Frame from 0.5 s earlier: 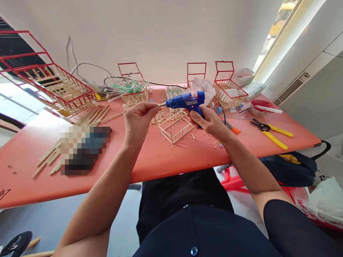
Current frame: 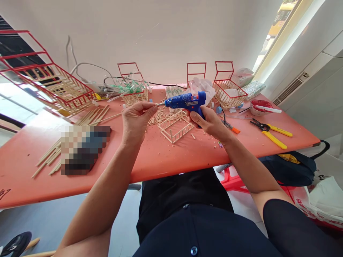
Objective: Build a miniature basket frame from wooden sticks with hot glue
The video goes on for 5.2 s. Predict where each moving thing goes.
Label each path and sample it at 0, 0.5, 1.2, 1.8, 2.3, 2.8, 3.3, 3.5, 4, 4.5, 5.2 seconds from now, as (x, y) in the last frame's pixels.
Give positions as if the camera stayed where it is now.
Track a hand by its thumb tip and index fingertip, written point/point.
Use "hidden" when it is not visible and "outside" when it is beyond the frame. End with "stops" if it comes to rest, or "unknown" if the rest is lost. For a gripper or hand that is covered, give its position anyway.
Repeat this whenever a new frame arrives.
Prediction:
blue hot glue gun: (189, 101) (188, 102) (186, 105) (185, 107) (185, 106) (185, 107) (185, 107) (185, 107) (185, 107) (192, 98) (232, 122)
short wooden stick: (157, 105) (151, 104) (152, 106) (152, 107) (152, 107) (152, 107) (153, 107) (153, 107) (153, 108) (150, 105) (129, 105)
left hand: (160, 108)/(155, 106) (152, 102)/(148, 107) (151, 100)/(149, 108) (153, 99)/(149, 109) (154, 100)/(149, 109) (154, 100)/(149, 109) (154, 100)/(149, 109) (153, 100)/(149, 109) (154, 100)/(149, 109) (149, 99)/(144, 105) (122, 92)/(115, 96)
right hand: (188, 112)/(189, 118) (187, 113)/(187, 119) (183, 117)/(189, 121) (183, 118)/(191, 120) (182, 118)/(193, 121) (182, 118)/(193, 121) (183, 119)/(190, 121) (183, 118)/(193, 120) (184, 117)/(193, 121) (193, 111)/(190, 96) (239, 127)/(235, 115)

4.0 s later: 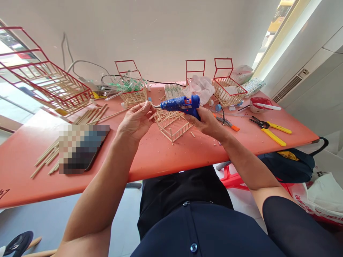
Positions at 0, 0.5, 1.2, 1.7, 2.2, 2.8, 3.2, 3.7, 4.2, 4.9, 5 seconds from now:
blue hot glue gun: (184, 104) (192, 95) (231, 119) (229, 123) stops
short wooden stick: (152, 106) (149, 103) (127, 103) (141, 125) (152, 133) (164, 131) (167, 132) stops
left hand: (152, 98)/(148, 107) (148, 97)/(143, 103) (119, 90)/(113, 94) (145, 123)/(136, 124) (157, 134)/(150, 135) (166, 132)/(161, 135) (168, 133)/(166, 137) (168, 133)/(166, 137) (168, 134)/(167, 138) (158, 131)/(160, 133) (152, 128)/(153, 127)
right hand: (183, 115)/(193, 119) (192, 109)/(189, 94) (238, 125)/(235, 113) (228, 125)/(224, 113) (179, 131)/(179, 133) (176, 126)/(177, 127) (176, 126)/(176, 128) (176, 127)/(177, 128) (176, 128)/(176, 129) (179, 125)/(179, 127) (180, 124)/(180, 126)

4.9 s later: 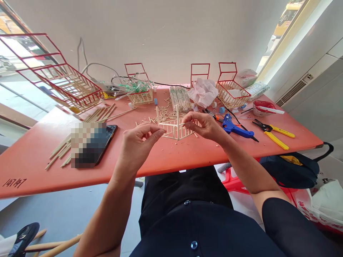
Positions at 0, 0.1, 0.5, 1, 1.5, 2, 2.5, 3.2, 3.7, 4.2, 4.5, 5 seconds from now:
unfinished wooden basket frame: (175, 125) (176, 124) (177, 124) (176, 124) (176, 125) (176, 127) (176, 128) (174, 132) (179, 128) stops
short wooden stick: hidden hidden hidden hidden hidden hidden hidden hidden hidden (130, 107) (125, 94) (147, 106)
left hand: (164, 131)/(165, 133) (158, 127)/(158, 127) (151, 128)/(150, 128) (174, 133)/(174, 137) (175, 134)/(176, 141) (165, 130)/(168, 135) (145, 124)/(148, 123) (141, 122)/(144, 121) (147, 124)/(147, 125) (132, 111)/(132, 112) (125, 92)/(125, 90) (151, 100)/(146, 104)
right hand: (183, 125)/(183, 127) (184, 125)/(184, 126) (185, 124)/(184, 125) (184, 126)/(183, 127) (184, 127)/(183, 128) (184, 128)/(183, 129) (181, 132)/(180, 134) (180, 138)/(181, 139) (185, 132)/(184, 135) (195, 115)/(188, 112) (201, 108)/(194, 106) (200, 110)/(194, 108)

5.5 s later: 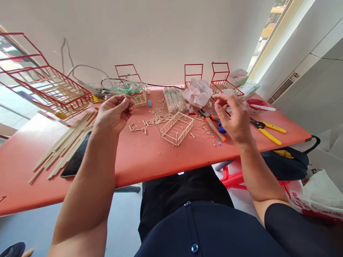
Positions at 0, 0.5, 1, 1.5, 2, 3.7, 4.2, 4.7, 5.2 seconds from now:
blue hot glue gun: (223, 126) (226, 126) (225, 67) (186, 95) (185, 97) stops
short wooden stick: (129, 101) (136, 103) (148, 95) (156, 102) stops
left hand: (133, 98)/(127, 99) (143, 101)/(134, 103) (153, 95)/(149, 95) (159, 106)/(155, 103) stops
right hand: (216, 105)/(211, 98) (229, 131)/(228, 122) (221, 79)/(211, 87) (185, 102)/(187, 113) (183, 105)/(183, 113) (182, 106)/(186, 114) stops

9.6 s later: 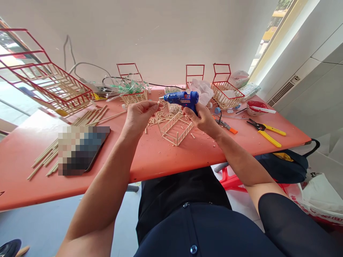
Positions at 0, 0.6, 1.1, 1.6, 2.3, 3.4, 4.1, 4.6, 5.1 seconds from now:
blue hot glue gun: (184, 99) (183, 101) (189, 95) (199, 87) (193, 92) (186, 98) stops
short wooden stick: (159, 104) (153, 102) (159, 109) (140, 99) (148, 99) (155, 101) stops
left hand: (161, 106)/(161, 107) (155, 102)/(154, 104) (161, 109)/(154, 106) (143, 97)/(136, 96) (148, 101)/(149, 98) (157, 104)/(154, 101) stops
right hand: (183, 109)/(184, 112) (181, 109)/(183, 115) (188, 104)/(184, 111) (199, 97)/(189, 102) (193, 100)/(188, 108) (185, 105)/(185, 115) (183, 108)/(183, 114) stops

